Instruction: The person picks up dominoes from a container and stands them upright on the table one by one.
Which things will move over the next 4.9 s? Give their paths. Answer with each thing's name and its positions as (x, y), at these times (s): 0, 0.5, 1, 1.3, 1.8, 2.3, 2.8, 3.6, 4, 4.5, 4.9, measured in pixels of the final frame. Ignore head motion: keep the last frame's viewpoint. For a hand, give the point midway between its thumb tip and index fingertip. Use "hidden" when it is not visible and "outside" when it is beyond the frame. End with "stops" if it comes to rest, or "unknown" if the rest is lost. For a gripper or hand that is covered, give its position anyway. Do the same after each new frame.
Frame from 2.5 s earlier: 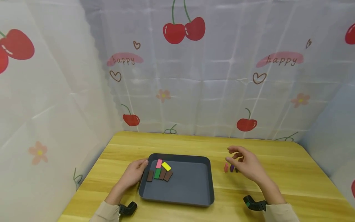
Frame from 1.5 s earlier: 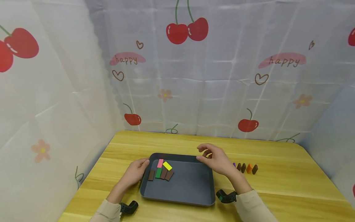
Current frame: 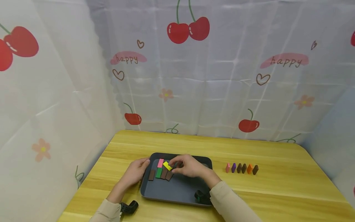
brown domino: (169, 176) (169, 176) (172, 176) (171, 176) (171, 176) (172, 173) (176, 166) (184, 167) (195, 166) (206, 168) (215, 171)
right hand: (172, 169) (172, 175) (172, 178) (172, 178) (172, 179) (172, 174) (175, 169) (183, 170) (194, 168) (206, 170) (215, 171)

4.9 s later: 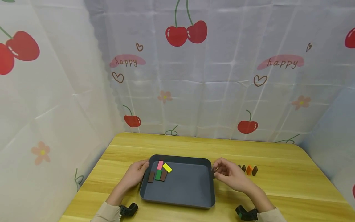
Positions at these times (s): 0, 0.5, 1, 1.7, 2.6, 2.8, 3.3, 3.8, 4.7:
brown domino: (214, 172) (223, 177) (229, 180) stops
right hand: (215, 172) (225, 176) (230, 177) (230, 178) (230, 179) (230, 177) (225, 171) (210, 162) (181, 159)

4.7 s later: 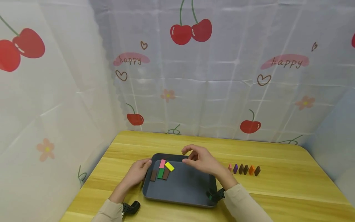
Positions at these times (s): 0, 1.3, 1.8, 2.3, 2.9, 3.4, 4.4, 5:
yellow domino: (170, 166) (169, 166) (172, 166) (172, 167) (173, 167) (174, 162) (180, 160) (190, 162)
right hand: (184, 158) (168, 166) (171, 168) (172, 169) (171, 167) (173, 162) (180, 162) (190, 163)

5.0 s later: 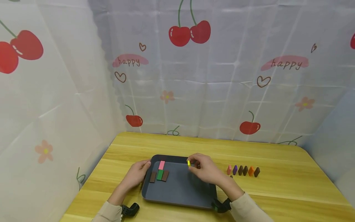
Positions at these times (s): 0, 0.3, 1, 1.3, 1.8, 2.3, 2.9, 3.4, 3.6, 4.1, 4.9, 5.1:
yellow domino: (189, 163) (195, 163) (210, 166) (219, 168) (233, 170) (240, 174) (238, 179) stops
right hand: (189, 165) (195, 166) (210, 168) (218, 170) (232, 170) (239, 174) (238, 179) (238, 180) (238, 181) (238, 180) (238, 179) (239, 177)

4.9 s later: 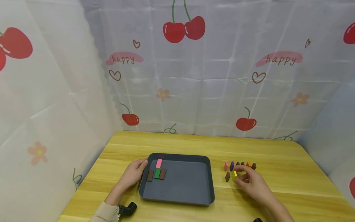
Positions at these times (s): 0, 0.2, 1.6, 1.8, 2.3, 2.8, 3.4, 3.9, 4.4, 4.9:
right hand: (235, 175) (235, 174) (197, 161) (190, 160) (179, 160) (171, 161) (164, 170) (163, 175) (163, 177) (164, 178)

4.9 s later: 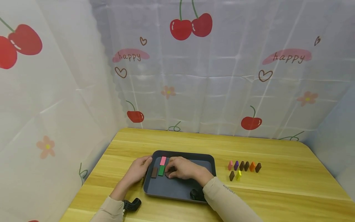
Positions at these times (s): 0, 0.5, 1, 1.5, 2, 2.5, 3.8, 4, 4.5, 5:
brown domino: (169, 173) (168, 171) (170, 161) (177, 162) (183, 163) (190, 168) (225, 175) (232, 174) (244, 170) (246, 173)
right hand: (168, 176) (167, 171) (169, 163) (175, 163) (181, 165) (188, 170) (224, 175) (231, 173) (244, 168) (245, 172)

